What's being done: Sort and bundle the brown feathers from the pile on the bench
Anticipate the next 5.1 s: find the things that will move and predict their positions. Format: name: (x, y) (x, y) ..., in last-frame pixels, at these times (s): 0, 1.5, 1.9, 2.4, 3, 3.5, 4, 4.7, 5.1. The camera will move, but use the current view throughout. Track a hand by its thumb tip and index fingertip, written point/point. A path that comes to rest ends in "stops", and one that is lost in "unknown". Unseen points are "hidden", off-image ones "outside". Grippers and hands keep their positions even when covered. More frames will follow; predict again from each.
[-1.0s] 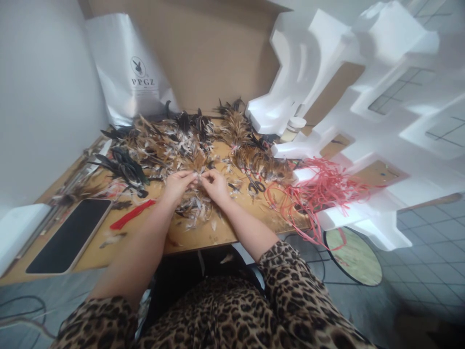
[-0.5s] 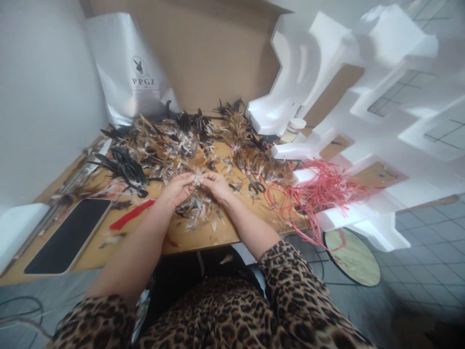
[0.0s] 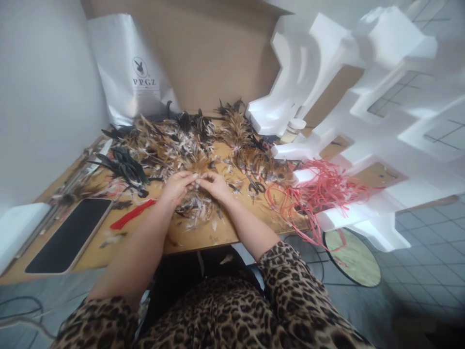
small bunch of brown feathers: (197, 175) (185, 167) (179, 164) (175, 162) (164, 159) (171, 164) (177, 166) (183, 173) (185, 171)
brown feather: hidden hidden (269, 179) (212, 188) hidden hidden hidden hidden hidden
left hand: (198, 176)/(195, 179) (186, 170)/(185, 170) (180, 165)/(179, 167) (174, 163)/(174, 165) (163, 160)/(164, 163) (172, 165)/(171, 167) (178, 166)/(180, 178) (186, 177)/(184, 178) (190, 178)/(189, 179)
right hand: (196, 181)/(200, 182) (265, 177)/(262, 180) (271, 173)/(270, 173) (215, 186)/(215, 187) (183, 190)/(179, 189) (185, 181)/(184, 183) (184, 174)/(183, 174) (184, 174)/(183, 174) (186, 169)/(187, 170)

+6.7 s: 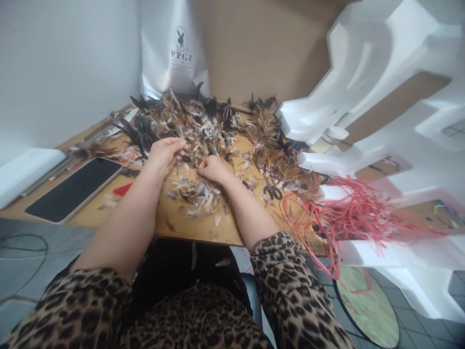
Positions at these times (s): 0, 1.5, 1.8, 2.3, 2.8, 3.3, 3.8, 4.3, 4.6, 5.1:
small bunch of brown feathers: (182, 137) (198, 149) (200, 150) (201, 150) (201, 151) (195, 147) (194, 143) (197, 145) (200, 149) (185, 136)
left hand: (187, 143)/(185, 143) (197, 154)/(198, 151) (198, 154)/(198, 152) (201, 158)/(201, 157) (202, 159)/(203, 158) (196, 150)/(198, 148) (193, 147)/(193, 145) (195, 149)/(197, 149) (202, 157)/(204, 157) (189, 143)/(189, 143)
right hand: (201, 170)/(202, 172) (204, 148)/(205, 148) (206, 145)/(209, 150) (205, 145)/(209, 151) (203, 145)/(206, 150) (194, 153)/(195, 154) (194, 160)/(198, 163) (205, 149)/(207, 156) (200, 148)/(204, 151) (194, 167)/(197, 168)

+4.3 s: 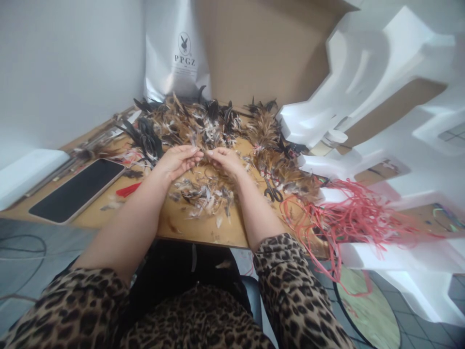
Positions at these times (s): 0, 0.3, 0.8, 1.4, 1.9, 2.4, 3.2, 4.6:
small bunch of brown feathers: (199, 147) (202, 151) (188, 138) (188, 139) (189, 140) (198, 149) (190, 141) (191, 145)
left hand: (198, 151)/(199, 151) (204, 159)/(206, 159) (191, 145)/(191, 145) (192, 147)/(193, 147) (193, 149)/(194, 148) (199, 157)/(200, 156) (194, 149)/(193, 148) (191, 151)/(192, 149)
right hand: (207, 151)/(209, 158) (203, 150)/(206, 153) (196, 168)/(199, 170) (199, 176)/(198, 176) (199, 184)/(197, 185) (213, 166)/(213, 166) (207, 167)/(210, 172) (210, 150)/(206, 148)

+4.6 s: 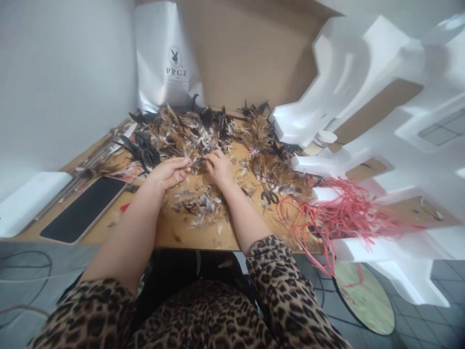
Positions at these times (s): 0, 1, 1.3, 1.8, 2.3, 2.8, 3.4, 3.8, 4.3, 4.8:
small bunch of brown feathers: (189, 157) (198, 159) (198, 161) (197, 159) (199, 163) (197, 160) (199, 163) (199, 164) (193, 162) (194, 162)
left hand: (189, 163)/(190, 161) (197, 164)/(198, 162) (197, 166)/(199, 164) (199, 166)/(198, 166) (199, 169)/(199, 168) (195, 165)/(194, 164) (198, 168)/(199, 165) (198, 171)/(201, 169) (194, 166)/(195, 164) (194, 167)/(195, 165)
right hand: (207, 160)/(203, 158) (200, 157)/(203, 164) (200, 158)/(203, 163) (204, 156)/(205, 156) (201, 159)/(203, 158) (203, 159)/(205, 160) (198, 160)/(202, 164) (197, 163)/(202, 167) (192, 169)/(195, 162) (193, 169)/(195, 163)

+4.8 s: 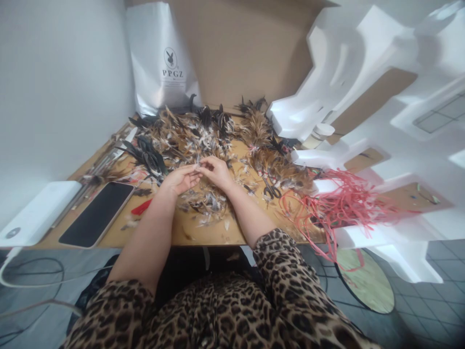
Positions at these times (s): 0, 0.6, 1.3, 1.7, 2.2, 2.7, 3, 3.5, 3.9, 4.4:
small bunch of brown feathers: (198, 163) (203, 165) (172, 142) (168, 151) (177, 157) (188, 161) (191, 162) stops
pale tan feather: hidden hidden hidden (184, 173) (193, 159) (193, 158) (194, 158) hidden hidden hidden
left hand: (198, 168)/(199, 166) (205, 171)/(205, 170) (176, 148)/(175, 148) (169, 156)/(168, 155) (179, 161)/(179, 160) (188, 166)/(188, 164) (189, 166)/(190, 165) stops
right hand: (197, 170)/(198, 164) (202, 163)/(208, 168) (196, 169)/(195, 170) (186, 177)/(189, 178) (194, 165)/(194, 167) (195, 165)/(194, 166) (195, 165)/(195, 166) (192, 169)/(193, 170) stops

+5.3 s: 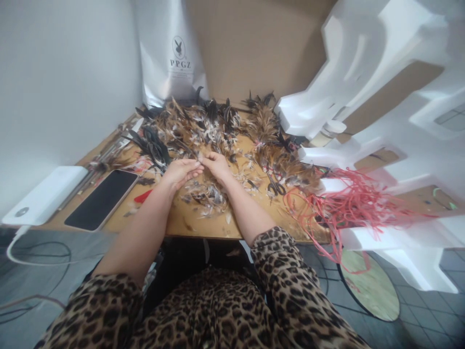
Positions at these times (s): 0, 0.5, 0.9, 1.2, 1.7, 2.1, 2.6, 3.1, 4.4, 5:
small bunch of brown feathers: (199, 157) (193, 155) (194, 156) (188, 149) (171, 143) (172, 142) (182, 147) (194, 152) (175, 144) (178, 145)
left hand: (200, 164)/(201, 163) (195, 160)/(194, 158) (196, 162)/(196, 160) (190, 156)/(190, 155) (171, 147)/(170, 146) (172, 147)/(171, 147) (184, 152)/(183, 151) (194, 160)/(195, 158) (179, 151)/(178, 149) (181, 151)/(180, 150)
right hand: (199, 158)/(203, 162) (193, 165)/(193, 159) (195, 163)/(195, 160) (199, 158)/(200, 156) (206, 160)/(204, 161) (189, 165)/(185, 166) (204, 145)/(206, 148) (197, 149)/(199, 152) (194, 161)/(195, 163) (199, 166)/(198, 167)

